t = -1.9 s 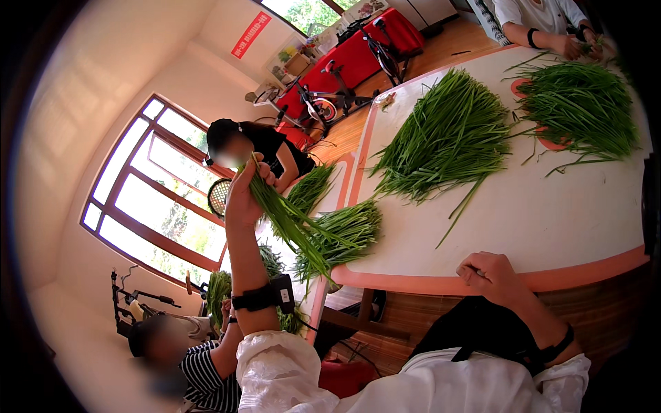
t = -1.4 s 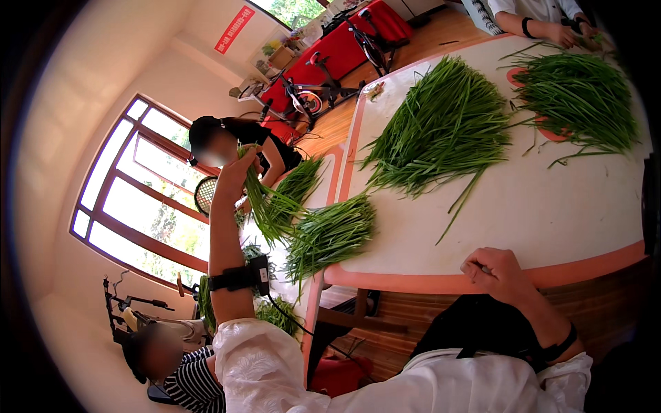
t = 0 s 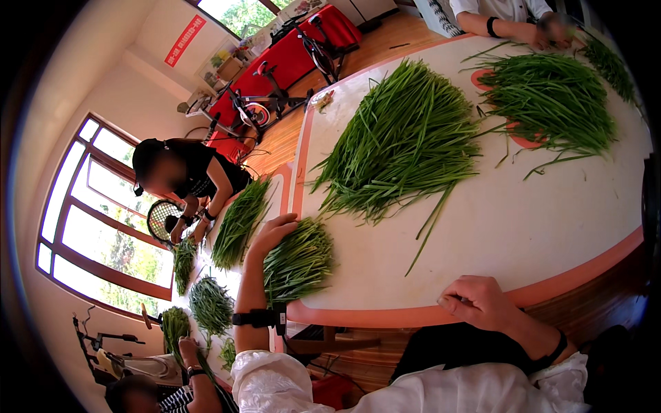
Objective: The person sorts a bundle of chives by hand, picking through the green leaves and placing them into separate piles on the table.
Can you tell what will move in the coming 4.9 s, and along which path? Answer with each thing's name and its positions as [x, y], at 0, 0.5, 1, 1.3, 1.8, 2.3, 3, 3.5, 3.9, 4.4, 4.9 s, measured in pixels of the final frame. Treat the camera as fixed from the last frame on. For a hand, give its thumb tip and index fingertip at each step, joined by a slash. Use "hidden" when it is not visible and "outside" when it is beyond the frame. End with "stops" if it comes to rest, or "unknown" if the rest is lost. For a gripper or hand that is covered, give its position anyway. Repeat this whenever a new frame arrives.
small bunch of green chives: hidden hidden hidden hidden hidden hidden hidden [401, 231] [402, 225] [404, 211] [402, 207]
left hand: [294, 222]/[294, 214] [296, 231]/[297, 221] [306, 223]/[306, 221] [303, 219]/[299, 208] [414, 210]/[424, 208] [430, 207]/[442, 208] [435, 215]/[447, 217] [447, 233]/[455, 235] [440, 225]/[446, 226] [423, 200]/[432, 203] [418, 196]/[429, 199]
right hand: [445, 302]/[448, 301] [445, 303]/[448, 301] [439, 307]/[444, 305] [349, 401]/[355, 390] [451, 243]/[453, 238] [483, 181]/[487, 176] [476, 181]/[479, 176] [456, 241]/[461, 236] [473, 193]/[475, 188] [487, 183]/[490, 179] [478, 193]/[479, 188]

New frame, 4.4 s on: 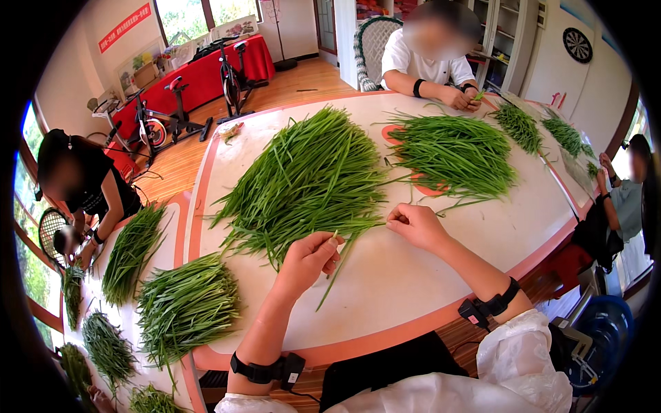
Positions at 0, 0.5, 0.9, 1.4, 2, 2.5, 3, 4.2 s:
left hand: [336, 240]/[342, 243] [331, 236]/[340, 240] [348, 254]/[353, 254] [341, 249]/[345, 258] [326, 235]/[335, 240] [348, 258]/[352, 264] [349, 258]/[354, 263] [324, 232]/[334, 234]
right hand: [392, 225]/[394, 222] [384, 234]/[385, 229] [365, 269]/[370, 266] [383, 229]/[384, 223] [387, 250]/[390, 248] [364, 260]/[367, 255] [362, 255]/[364, 253] [373, 248]/[377, 245]

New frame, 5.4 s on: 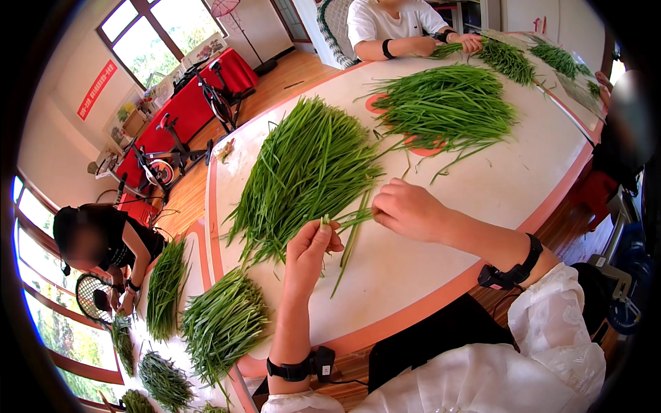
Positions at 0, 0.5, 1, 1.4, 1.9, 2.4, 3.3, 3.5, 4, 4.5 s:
small bunch of green chives: [318, 234] [325, 248] [323, 238] [320, 237] [326, 248] [316, 237] [329, 252] [330, 253] [329, 248] [322, 246]
left hand: [328, 226]/[339, 226] [350, 242]/[356, 246] [333, 230]/[342, 229] [332, 232]/[342, 231] [348, 241]/[354, 246] [323, 228]/[324, 223] [349, 240]/[353, 246] [351, 243]/[355, 250] [347, 237]/[355, 242] [338, 231]/[347, 233]
right hand: [380, 217]/[383, 214] [364, 239]/[365, 234] [388, 203]/[386, 202] [377, 240]/[379, 238] [359, 239]/[357, 231] [393, 234]/[392, 227] [369, 233]/[370, 229] [363, 236]/[365, 231] [381, 185]/[383, 178] [389, 204]/[394, 203]

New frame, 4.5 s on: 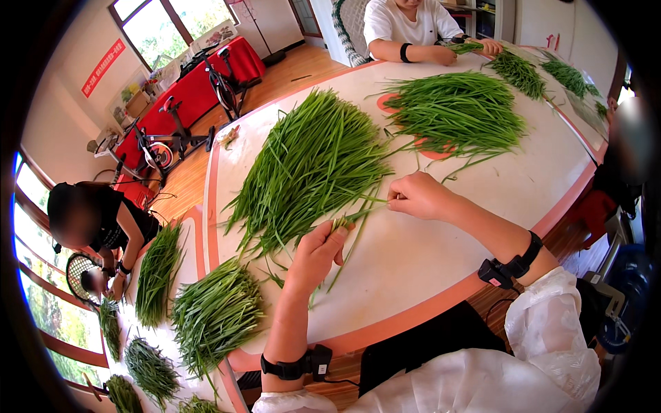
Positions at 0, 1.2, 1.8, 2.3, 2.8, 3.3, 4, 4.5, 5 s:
small bunch of green chives: [325, 242] [329, 251] [335, 254] [328, 253] [323, 249] [331, 255] [327, 251] [328, 250] [336, 253]
left hand: [343, 228]/[351, 231] [349, 234]/[354, 236] [354, 240]/[361, 243] [348, 234]/[355, 231] [340, 228]/[347, 230] [352, 240]/[352, 240] [347, 235]/[348, 237] [344, 232]/[345, 232] [356, 238]/[358, 244]
right hand: [395, 204]/[399, 203] [384, 240]/[391, 233] [370, 242]/[377, 237] [384, 188]/[375, 184] [377, 196]/[377, 194] [378, 237]/[372, 228] [386, 223]/[385, 222] [396, 214]/[393, 217] [369, 232]/[371, 230]

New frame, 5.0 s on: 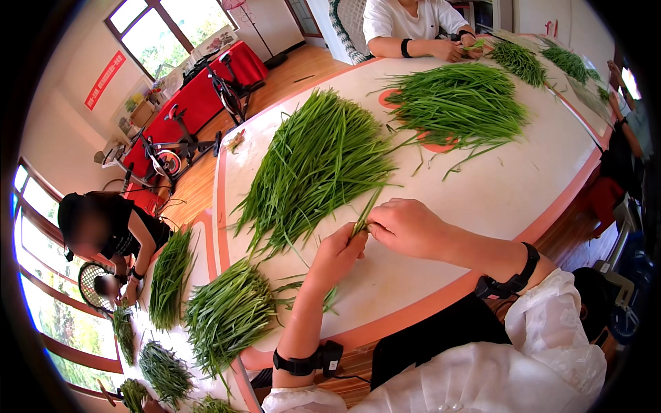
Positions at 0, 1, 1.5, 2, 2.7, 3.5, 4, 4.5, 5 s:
small bunch of green chives: [343, 250] [343, 250] [337, 253] [342, 260] [339, 258] [344, 261] [334, 257] stops
left hand: [363, 235]/[365, 240] [363, 236]/[367, 240] [353, 228]/[365, 227] [366, 239]/[368, 249] [362, 240]/[369, 240] [367, 238]/[372, 243] [355, 231]/[359, 235] [352, 227]/[357, 224] [356, 235]/[359, 240]
right hand: [375, 228]/[377, 226] [344, 120]/[353, 125] [387, 232]/[383, 226] [381, 245]/[381, 237] [385, 208]/[388, 200] [385, 245]/[382, 238] [378, 204]/[372, 199] [380, 222]/[381, 220] [401, 221]/[397, 216]

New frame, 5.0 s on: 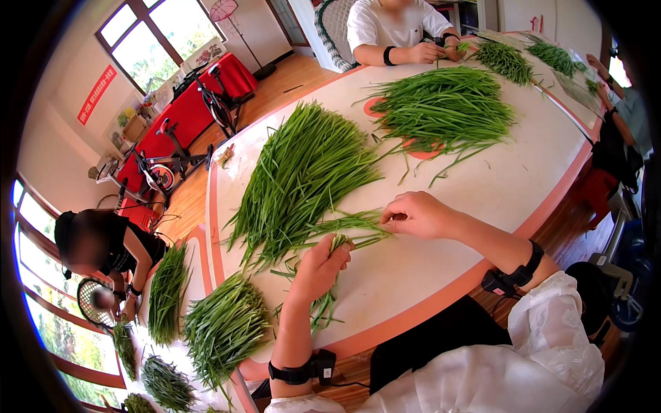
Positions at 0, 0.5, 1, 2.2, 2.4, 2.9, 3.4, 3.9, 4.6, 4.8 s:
small bunch of green chives: [327, 271] [323, 261] [336, 268] [302, 256] [323, 261] [329, 263] [321, 266] [336, 272] stops
left hand: [347, 245]/[350, 248] [332, 234]/[332, 223] [360, 252]/[361, 253] [313, 230]/[311, 227] [336, 236]/[340, 229] [344, 240]/[351, 237] [339, 238]/[345, 233] [354, 247]/[361, 248] stops
right hand: [391, 228]/[387, 224] [390, 235]/[392, 230] [378, 244]/[373, 238] [420, 147]/[417, 138] [376, 230]/[369, 217] [363, 228]/[356, 212] [390, 217]/[394, 216] [372, 244]/[377, 239] [376, 243]/[375, 234] [369, 247]/[370, 241]

